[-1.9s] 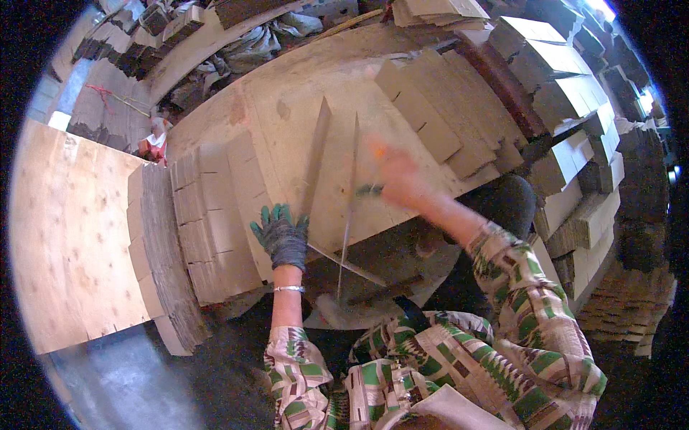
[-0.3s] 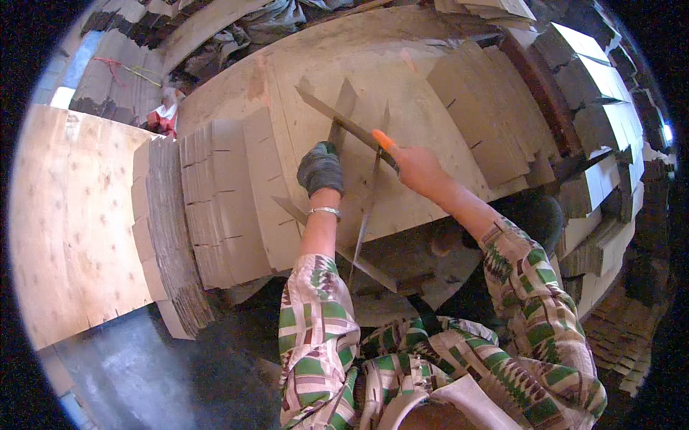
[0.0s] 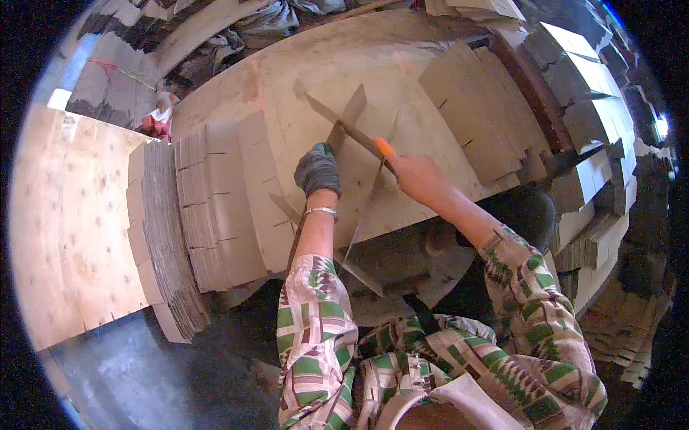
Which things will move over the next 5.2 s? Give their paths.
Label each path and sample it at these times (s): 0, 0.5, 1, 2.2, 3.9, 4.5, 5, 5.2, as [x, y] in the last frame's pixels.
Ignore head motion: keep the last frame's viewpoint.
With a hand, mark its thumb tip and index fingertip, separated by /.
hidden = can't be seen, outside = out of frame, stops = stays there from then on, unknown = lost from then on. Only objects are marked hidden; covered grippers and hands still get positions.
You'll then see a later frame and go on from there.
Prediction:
short slotted cardboard strip: [355, 133] [374, 144] [374, 144] hidden hidden hidden hidden hidden
short slotted cardboard strip: [463, 120] [467, 119] [344, 155] hidden hidden hidden hidden hidden
long slotted cardboard strip: hidden hidden hidden [272, 188] [354, 172] [366, 174] [376, 164] [375, 162]
short slotted cardboard strip: hidden hidden hidden [474, 119] [327, 166] [329, 182] stops
left hand: [333, 147]/[331, 150] [350, 183]/[324, 165] [361, 224]/[359, 219] [365, 202]/[348, 181] [345, 224]/[340, 210] [352, 236]/[350, 221] [280, 239]/[236, 229] [255, 247]/[231, 240]
right hand: [409, 172]/[385, 138] [493, 139]/[497, 123] [403, 201]/[386, 159] [357, 183]/[352, 173] [396, 201]/[378, 167] [390, 212]/[364, 191] [373, 204]/[355, 174] [360, 204]/[342, 177]

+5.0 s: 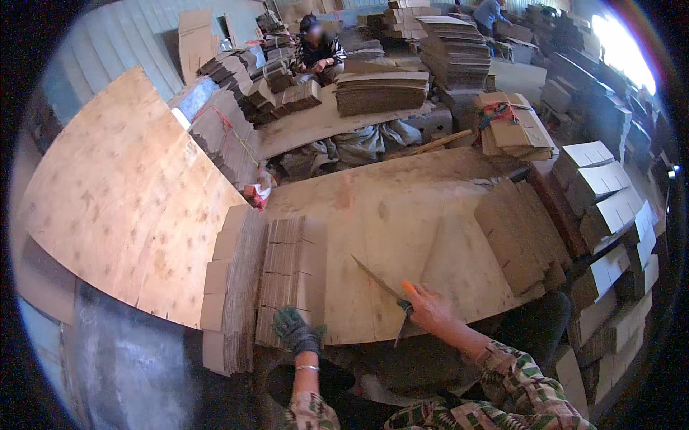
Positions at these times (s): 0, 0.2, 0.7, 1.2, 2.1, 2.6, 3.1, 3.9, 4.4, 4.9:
long slotted cardboard strip: [423, 274] [422, 274] [399, 281] [398, 297] [407, 289] [404, 294] [407, 297] [408, 301] [412, 299] [416, 299]
short slotted cardboard strip: [385, 286] [381, 285] [349, 280] [348, 300] [355, 303] [342, 299] [343, 300] [346, 303] [352, 302] [359, 309]
long slotted cardboard strip: [312, 274] [307, 278] [338, 266] [364, 277] [372, 268] [360, 270] [325, 282] stops
long slotted cardboard strip: hidden hidden hidden hidden hidden hidden [291, 275] [310, 277] [365, 272] [371, 271]
left hand: [327, 326]/[291, 307] [302, 328]/[282, 315] [327, 310]/[322, 311] [344, 313]/[342, 311] [355, 314]/[340, 310] [339, 313]/[333, 317] [315, 309]/[312, 310] [313, 306]/[315, 301] [347, 313]/[345, 310] [356, 308]/[345, 302]
right hand: [416, 308]/[406, 281] [404, 308]/[393, 284] [389, 304]/[378, 273] [389, 321]/[366, 292] [383, 314]/[371, 298] [379, 313]/[360, 287] [384, 318]/[360, 290] [390, 322]/[368, 295] [390, 322]/[372, 298] [392, 321]/[375, 295]

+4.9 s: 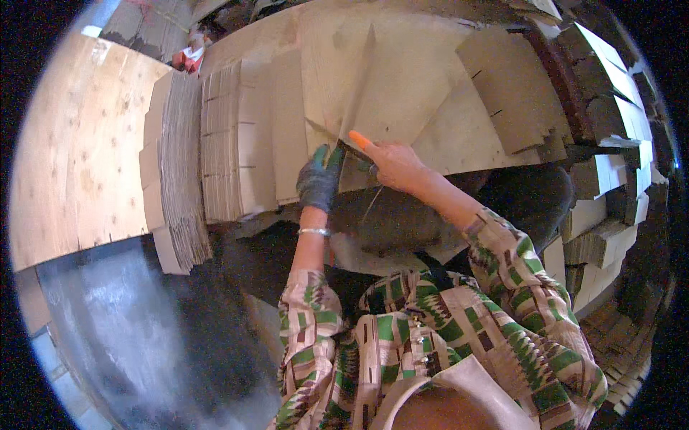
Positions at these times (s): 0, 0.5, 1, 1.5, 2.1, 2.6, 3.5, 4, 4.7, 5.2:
long slotted cardboard strip: [411, 138] [392, 145] [373, 137] [381, 143] [391, 144] [384, 153] stops
short slotted cardboard strip: [344, 144] [341, 176] stops
long slotted cardboard strip: [352, 102] [350, 117] [348, 113] [348, 113] [348, 113] [349, 117] [345, 121] stops
short slotted cardboard strip: hidden [497, 84] [491, 84] [507, 49] [407, 70] [398, 74] [406, 94] stops
short slotted cardboard strip: hidden hidden hidden hidden hidden [493, 89] [516, 64] [368, 99] [365, 106] [360, 113]
left hand: [338, 149]/[323, 145] [326, 140]/[317, 135] [389, 134]/[364, 115] [399, 122]/[392, 120] [406, 126]/[401, 127] [366, 97]/[356, 98] [380, 167]/[359, 142] [374, 172]/[373, 171] stops
right hand: [384, 164]/[360, 130] [390, 174]/[378, 157] [515, 115]/[523, 101] [519, 97]/[522, 70] [441, 126]/[428, 88] [437, 130]/[424, 88] [528, 105]/[536, 84] [418, 161]/[407, 113] [407, 168]/[394, 123] [402, 165]/[385, 125]

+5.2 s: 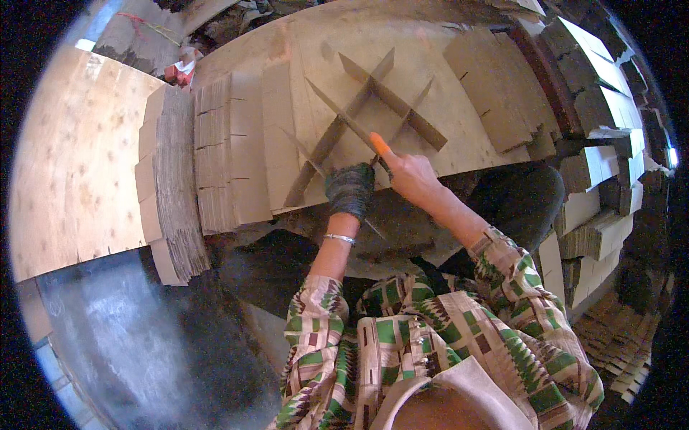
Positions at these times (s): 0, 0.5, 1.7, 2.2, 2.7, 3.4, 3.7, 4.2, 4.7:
long slotted cardboard strip: [278, 131] [278, 131] [290, 137] [346, 138] [358, 124] [390, 125] [396, 122] [369, 127] [379, 148]
short slotted cardboard strip: [350, 123] [359, 141] hidden hidden hidden hidden hidden hidden hidden
short slotted cardboard strip: hidden [482, 91] [489, 91] [473, 79] [328, 115] [344, 134] [335, 124] [305, 132] [325, 146]
long slotted cardboard strip: hidden hidden hidden hidden [252, 142] [252, 142] [248, 142] [303, 126] [334, 124]
left hand: [365, 176]/[365, 176] [310, 155]/[284, 155] [311, 185]/[272, 166] [323, 202]/[290, 207] [337, 191]/[329, 184] [309, 185]/[263, 174] [245, 199]/[227, 190] [287, 169]/[284, 167] [320, 170]/[315, 169]
right hand: [393, 171]/[375, 134] [426, 135]/[429, 105] [509, 125]/[516, 99] [492, 119]/[492, 102] [392, 165]/[376, 126] [402, 164]/[380, 128] [374, 146]/[355, 118] [364, 159]/[331, 125] [366, 172]/[340, 140]

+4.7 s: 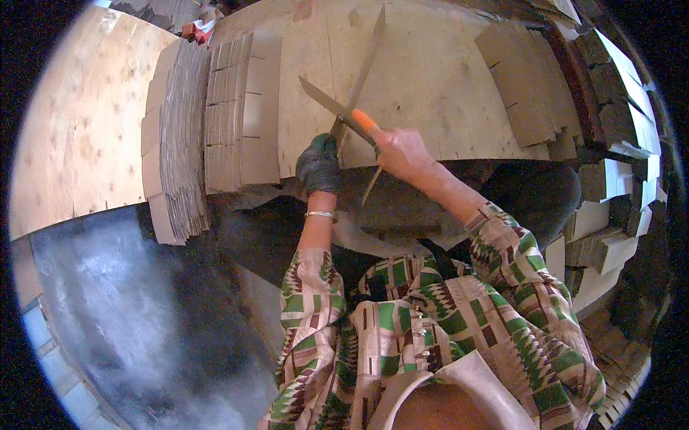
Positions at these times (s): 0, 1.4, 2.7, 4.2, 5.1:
long slotted cardboard strip: [398, 124] [405, 124] [405, 124] [403, 129] [387, 134]
short slotted cardboard strip: [342, 114] [348, 154] stops
short slotted cardboard strip: [515, 86] [520, 77] [410, 58] [411, 67] [416, 75]
short slotted cardboard strip: hidden hidden hidden [518, 93] [482, 57]
left hand: [333, 139]/[328, 139] [414, 115]/[390, 93] [376, 86]/[369, 91] [411, 128]/[403, 131] [379, 146]/[373, 149]
right hand: [381, 147]/[359, 110] [542, 109]/[546, 99] [444, 120]/[433, 82] [442, 117]/[423, 82] [492, 100]/[501, 67]

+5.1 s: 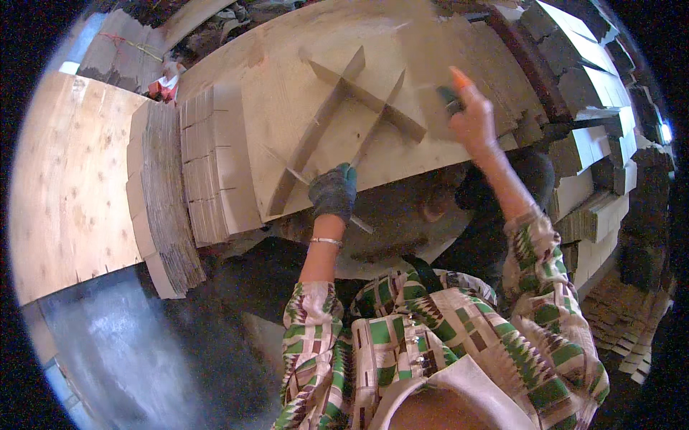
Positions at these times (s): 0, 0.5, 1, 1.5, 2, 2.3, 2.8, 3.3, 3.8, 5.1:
short slotted cardboard strip: [428, 64] [326, 120] [325, 121] [334, 132] hidden hidden hidden hidden hidden hidden
long slotted cardboard strip: hidden hidden hidden hidden hidden [234, 155] [234, 155] [228, 138] [340, 135] [371, 123]
short slotted cardboard strip: hidden hidden hidden hidden hidden [472, 83] [472, 83] [462, 74] [372, 73] [320, 129]
left hand: [350, 172]/[345, 175] [351, 169]/[351, 171] [352, 169]/[349, 171] [335, 154]/[316, 145] [336, 158]/[329, 151] [144, 176]/[131, 172] [213, 191]/[170, 185] [240, 189]/[233, 189] [321, 177]/[315, 174] [245, 204]/[207, 194]
right hand: [448, 103]/[450, 69] [380, 163]/[356, 125] [380, 161]/[351, 126] [384, 166]/[363, 134] [334, 147]/[330, 142] [366, 160]/[361, 148] [465, 112]/[466, 78] [489, 103]/[486, 83] [422, 124]/[424, 102] [372, 141]/[351, 107]

